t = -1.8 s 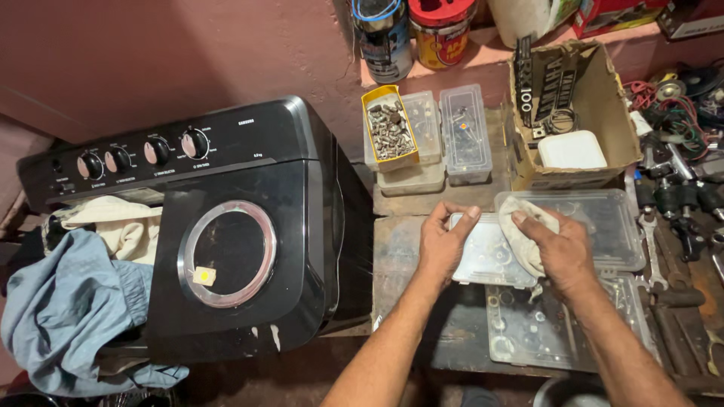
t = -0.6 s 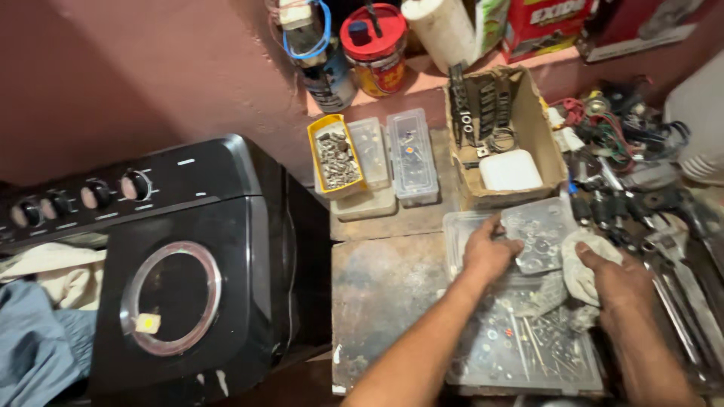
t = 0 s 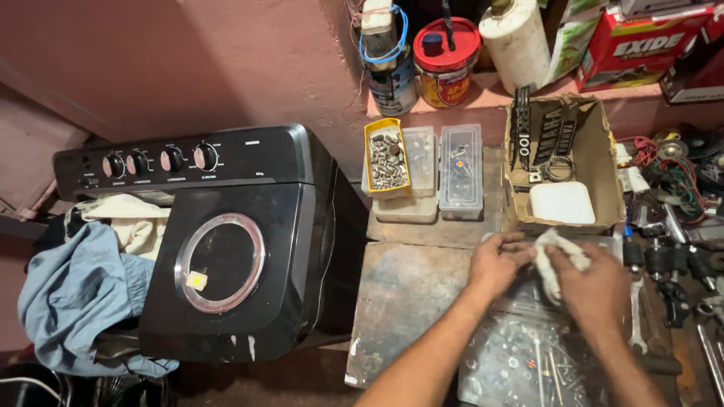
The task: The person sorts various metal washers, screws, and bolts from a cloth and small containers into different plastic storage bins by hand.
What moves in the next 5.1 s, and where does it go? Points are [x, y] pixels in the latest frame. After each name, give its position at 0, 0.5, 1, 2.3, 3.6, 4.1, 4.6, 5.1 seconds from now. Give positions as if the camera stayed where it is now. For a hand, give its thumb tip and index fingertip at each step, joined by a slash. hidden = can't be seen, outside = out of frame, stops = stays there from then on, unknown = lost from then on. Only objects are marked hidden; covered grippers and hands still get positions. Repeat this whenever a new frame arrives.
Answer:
small clear plastic box of washers: [577, 267] [599, 279] stops
dirty white cloth rag: [559, 260] [536, 234] [536, 230] [473, 304] [419, 306] [427, 302] [433, 314] [429, 309]
yellow tray of screws: [387, 158] [387, 158] [394, 165] [402, 292] [397, 285] [402, 281] [409, 279] [409, 285]
left hand: [532, 252]/[522, 238] [402, 188]/[393, 201] [394, 192]/[387, 196] [394, 320]/[383, 310] [396, 320]/[380, 274] [418, 295]/[416, 259] [426, 299]/[429, 273] [418, 285]/[424, 264]
right hand: [547, 252]/[567, 246] [532, 239]/[538, 219] [538, 240]/[536, 216] [468, 285]/[473, 285] [420, 306]/[425, 288] [426, 304]/[433, 287] stops

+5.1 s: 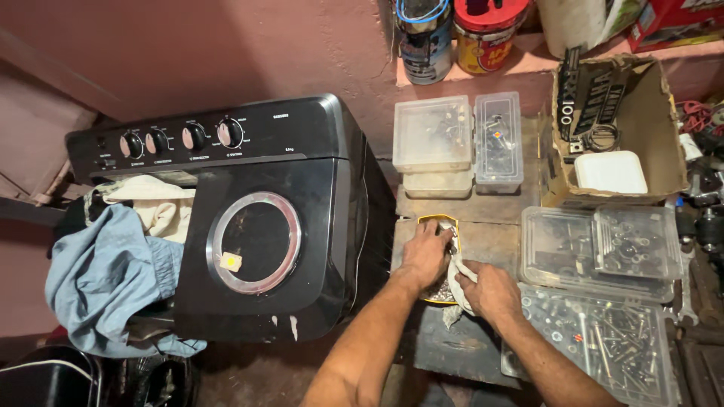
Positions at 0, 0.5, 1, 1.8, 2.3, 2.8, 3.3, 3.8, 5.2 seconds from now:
dirty white cloth rag: [458, 280] [460, 280] [501, 258] [480, 211] [485, 214] [485, 216] [483, 214] [499, 215] [499, 215]
yellow tray of screws: [439, 258] [442, 255] [440, 261] [438, 258] [433, 258] [432, 258] [432, 256] [430, 254] [426, 232]
left hand: [445, 257]/[451, 236] [440, 263]/[450, 234] [419, 266]/[418, 258] [421, 264]/[417, 256] [417, 265]/[418, 254] [415, 265]/[418, 254] [414, 262]/[416, 253] [411, 261]/[414, 249] [412, 241]/[406, 229]
right hand: [460, 275]/[465, 260] [460, 275]/[467, 260] [506, 246]/[511, 234] [490, 227]/[494, 211] [485, 234]/[485, 220] [491, 235]/[488, 227] [485, 240]/[485, 224] [490, 250]/[478, 224] [489, 235]/[484, 214]

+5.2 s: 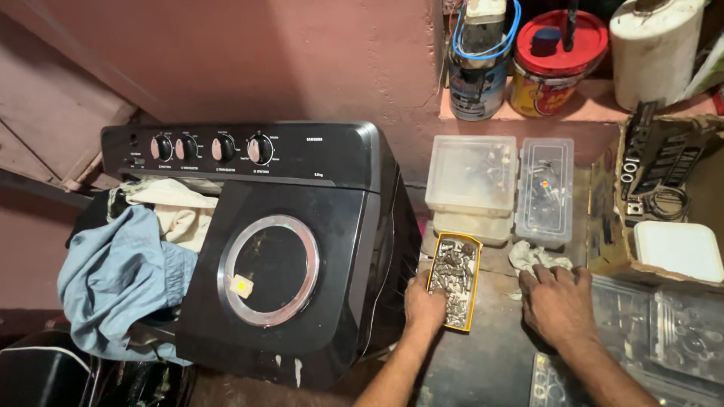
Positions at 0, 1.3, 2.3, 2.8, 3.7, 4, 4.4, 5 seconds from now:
square clear hinged box of nails: [472, 174] [475, 188] [469, 314] outside [455, 405] outside outside [462, 396]
left hand: [436, 287]/[431, 271] [442, 200]/[431, 190] [431, 362]/[414, 306] outside/[392, 385] outside/[416, 402] outside/[412, 406] outside/[391, 390] [392, 391]/[396, 374]
right hand: [527, 298]/[523, 273] [515, 213]/[525, 207] [497, 387]/[508, 317] outside outside outside outside [562, 335]/[584, 344]

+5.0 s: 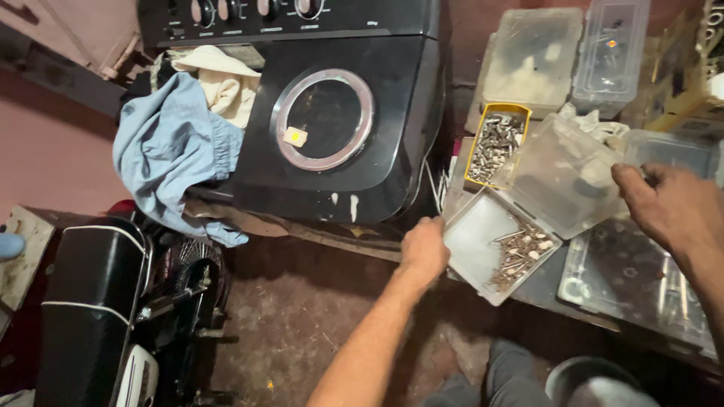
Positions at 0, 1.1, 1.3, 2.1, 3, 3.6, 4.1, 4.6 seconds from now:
square clear hinged box of nails: [503, 243] [491, 244] [489, 246] [496, 252] [496, 250] [495, 249] [495, 251] [484, 252]
left hand: [436, 242]/[440, 229] [445, 248]/[434, 238] [442, 256]/[436, 244] [453, 257]/[444, 253] [466, 245]/[457, 237] [463, 241]/[458, 231] [463, 235]/[459, 227] [458, 224]/[475, 237]
right hand: [617, 170]/[634, 187] [547, 143]/[565, 140] [538, 153]/[542, 155] [517, 152]/[514, 155] [526, 213]/[529, 204] [472, 226]/[483, 222] [473, 225]/[487, 225] [490, 238]/[495, 230]

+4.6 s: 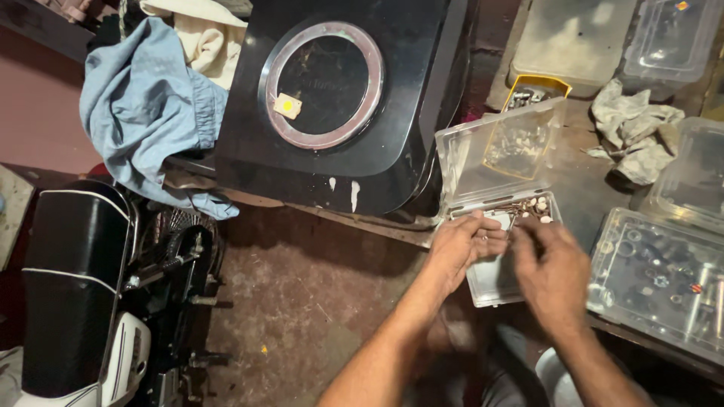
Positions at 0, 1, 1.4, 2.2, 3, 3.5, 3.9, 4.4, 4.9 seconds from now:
left hand: [478, 212]/[496, 226] [473, 215]/[472, 219] [465, 209]/[478, 213] [469, 200]/[486, 209] [469, 199]/[485, 208] [470, 202]/[483, 209] [479, 211]/[491, 216] [477, 212]/[494, 217] [470, 223]/[481, 214]
right hand: [518, 234]/[523, 223] [542, 248]/[549, 236] [534, 249]/[541, 235] [536, 270]/[526, 246] [532, 257]/[537, 252] [538, 246]/[547, 240] [536, 247]/[541, 238] [567, 240]/[565, 227] [517, 282]/[517, 240]

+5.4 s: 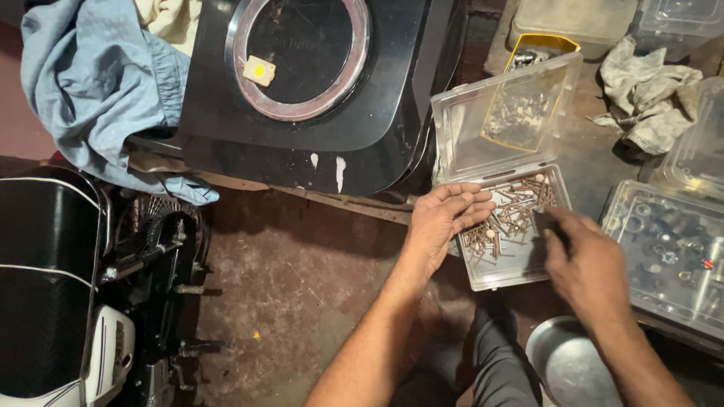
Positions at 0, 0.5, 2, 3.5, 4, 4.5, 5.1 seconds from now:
left hand: [467, 195]/[477, 189] [464, 196]/[475, 189] [457, 197]/[466, 190] [458, 201]/[447, 198] [457, 201]/[446, 198] [457, 201]/[445, 201] [493, 179]/[498, 187]
right hand: [554, 237]/[551, 205] [569, 241]/[554, 206] [537, 285]/[521, 238] [509, 215]/[512, 201] [487, 219]/[503, 207] [525, 198]/[527, 194] [582, 179]/[579, 172]

